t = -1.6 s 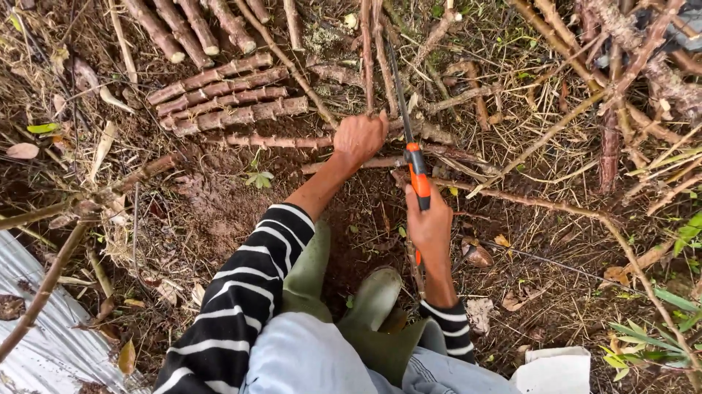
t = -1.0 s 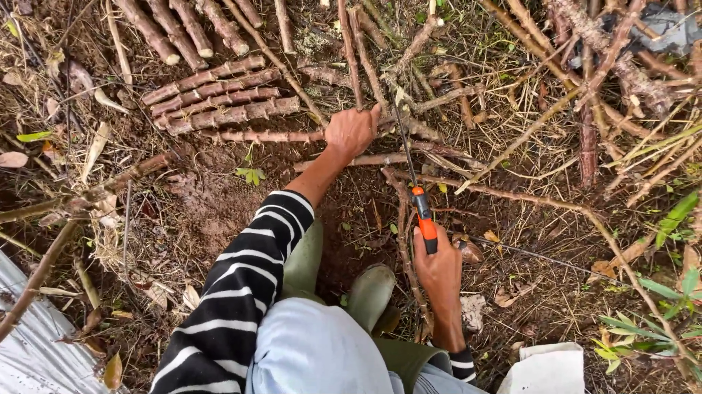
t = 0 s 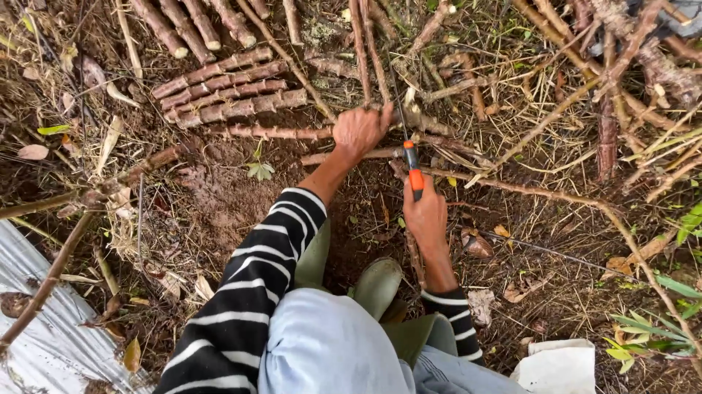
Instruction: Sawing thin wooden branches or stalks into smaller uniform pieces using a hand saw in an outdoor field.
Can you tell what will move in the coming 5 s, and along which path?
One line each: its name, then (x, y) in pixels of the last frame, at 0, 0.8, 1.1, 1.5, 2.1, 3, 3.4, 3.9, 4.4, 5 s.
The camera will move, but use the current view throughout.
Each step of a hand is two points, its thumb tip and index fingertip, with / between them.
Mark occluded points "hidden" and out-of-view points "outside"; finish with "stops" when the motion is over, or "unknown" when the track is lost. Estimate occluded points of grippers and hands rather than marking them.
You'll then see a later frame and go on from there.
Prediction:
hand saw with orange and black handle: (411, 156) (411, 164) (408, 153) (410, 156) (415, 197) (405, 163) (408, 177) (416, 209) (419, 152) (443, 162)
left hand: (392, 109)/(371, 131) (391, 108)/(373, 132) (386, 107)/(367, 129) (388, 107)/(368, 130) (389, 112)/(368, 134) (385, 113)/(364, 134) (383, 112)/(363, 135) (388, 111)/(362, 134) (397, 106)/(376, 126) (360, 102)/(354, 105)
right hand: (407, 184)/(413, 181) (406, 190)/(410, 192) (400, 177)/(409, 175) (404, 182)/(409, 182) (405, 224)/(414, 220) (402, 189)/(409, 185) (406, 202)/(409, 201) (406, 237)/(415, 234) (408, 179)/(413, 182) (432, 185)/(445, 189)

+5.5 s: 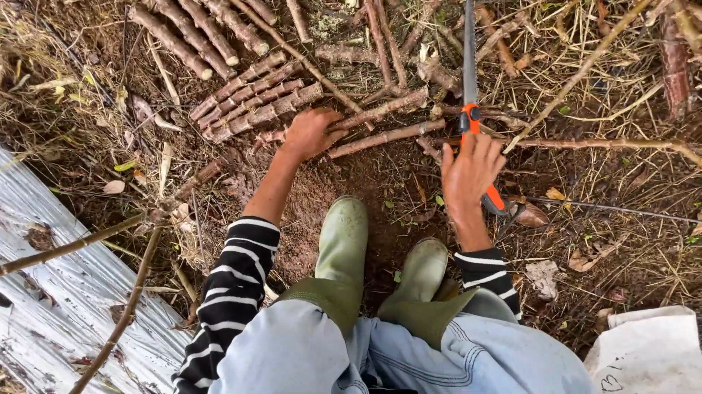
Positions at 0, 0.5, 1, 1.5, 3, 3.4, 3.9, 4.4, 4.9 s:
long knobbly reddish stalk: (342, 124) (337, 137) (338, 135) (353, 134) (339, 140) stops
short straight brown stalk piece: (387, 137) (385, 137) (382, 144) (377, 139) (373, 135) (374, 142) (359, 122) stops
left hand: (342, 133)/(341, 122) (334, 140)/(337, 124) (332, 137)/(333, 139) (337, 137)/(339, 141) (304, 162)/(307, 142) (300, 165)/(303, 153) stops
right hand: (448, 144)/(465, 139) (400, 134)/(396, 127) (394, 140)/(391, 138) (389, 135)/(381, 130) (386, 140)/(382, 132) (383, 141)/(378, 135) (371, 121)/(364, 116) (374, 117)/(366, 111) (375, 117)/(367, 111)

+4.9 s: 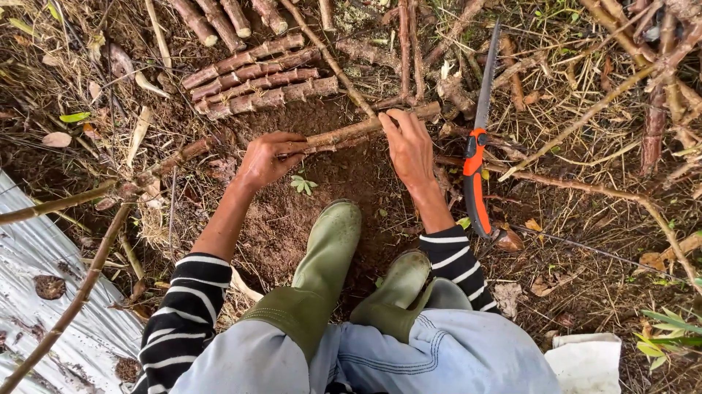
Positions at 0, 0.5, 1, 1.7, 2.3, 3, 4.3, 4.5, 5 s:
hand saw with orange and black handle: (476, 146) (476, 146) (476, 146) (476, 146) (475, 147) (474, 155) (467, 153) (469, 152) (471, 167)
long knobbly reddish stalk: (346, 142) (345, 141) (345, 141) (336, 117) (436, 87) (476, 104) (492, 95) (493, 96) (485, 100)
short straight brown stalk piece: (371, 126) (372, 125) (370, 125) (398, 201) (409, 206) stops
left hand: (302, 157)/(306, 149) (302, 154)/(307, 150) (301, 156)/(307, 149) (278, 140)/(289, 130) (374, 107)/(384, 94) (426, 108)/(439, 102) (463, 85)/(431, 85) (463, 83)/(430, 99) (452, 79)/(430, 94)
right hand: (389, 126)/(380, 118) (389, 126)/(381, 118) (387, 125)/(378, 117) (415, 215)/(414, 203) (460, 181)/(478, 174) (466, 195)/(470, 192) (453, 188)/(460, 187) (454, 186)/(461, 186) (457, 202)/(460, 204)

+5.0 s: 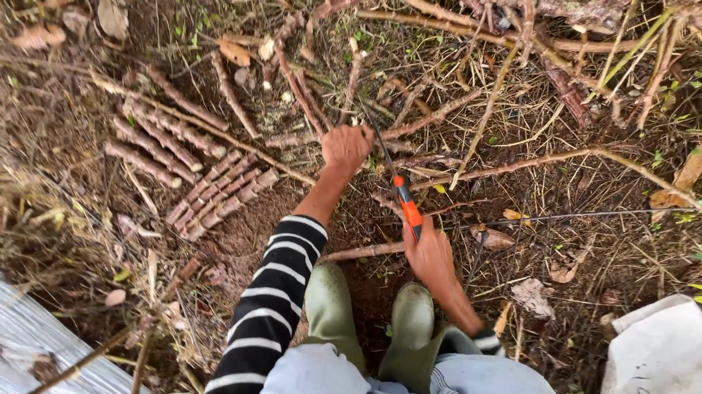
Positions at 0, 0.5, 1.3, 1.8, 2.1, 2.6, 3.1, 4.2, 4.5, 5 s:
hand saw with orange and black handle: (403, 193) (406, 203) (394, 181) (390, 173) (385, 160) (392, 185) (404, 210) (394, 189) (383, 156) (396, 196)
left hand: (364, 128)/(354, 147) (364, 131)/(355, 150) (352, 141)/(348, 143) (360, 136)/(354, 146) (359, 134)/(352, 144) stops
right hand: (404, 228)/(413, 226) (405, 237)/(416, 236) (389, 212)/(407, 210) (387, 205)/(401, 202) (382, 189)/(393, 187) (393, 220)/(405, 214) (405, 245)/(417, 244) (392, 225)/(402, 222) (383, 190)/(394, 188) (395, 233)/(409, 232)

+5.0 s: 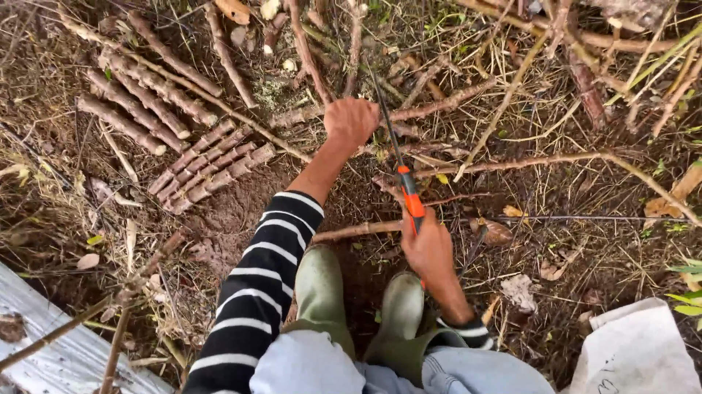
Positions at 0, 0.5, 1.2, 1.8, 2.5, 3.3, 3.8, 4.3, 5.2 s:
hand saw with orange and black handle: (407, 182) (405, 169) (412, 180) (393, 141) (394, 139) (392, 144) (409, 178) (410, 175) (392, 139)
right hand: (401, 220)/(414, 220) (403, 204)/(415, 203) (408, 217)/(421, 214) (391, 176)/(397, 183) (391, 171)/(399, 174) (389, 179)/(399, 179) (402, 218)/(415, 218) (410, 211)/(421, 214) (391, 165)/(397, 172)

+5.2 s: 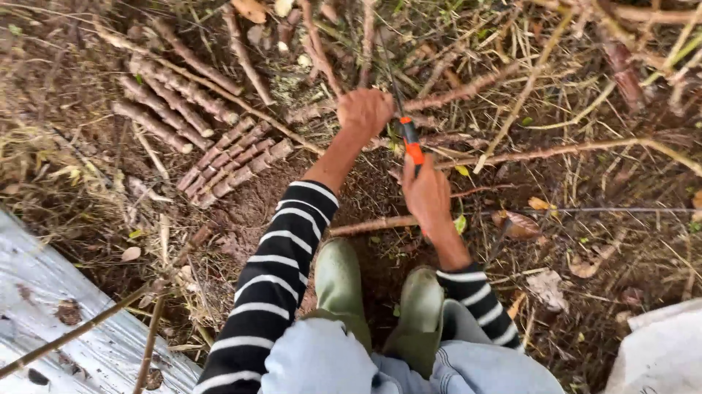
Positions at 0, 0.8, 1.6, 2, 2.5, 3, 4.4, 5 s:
hand saw with orange and black handle: (409, 132) (413, 150) (424, 175) (425, 178) (414, 153) (408, 140) (410, 150) (422, 180)
right hand: (408, 158)/(415, 166) (416, 177)/(421, 179) (422, 204)/(434, 200) (426, 207)/(434, 209) (416, 178)/(422, 181) (406, 167)/(412, 169) (408, 173)/(415, 177) (420, 210)/(430, 210)

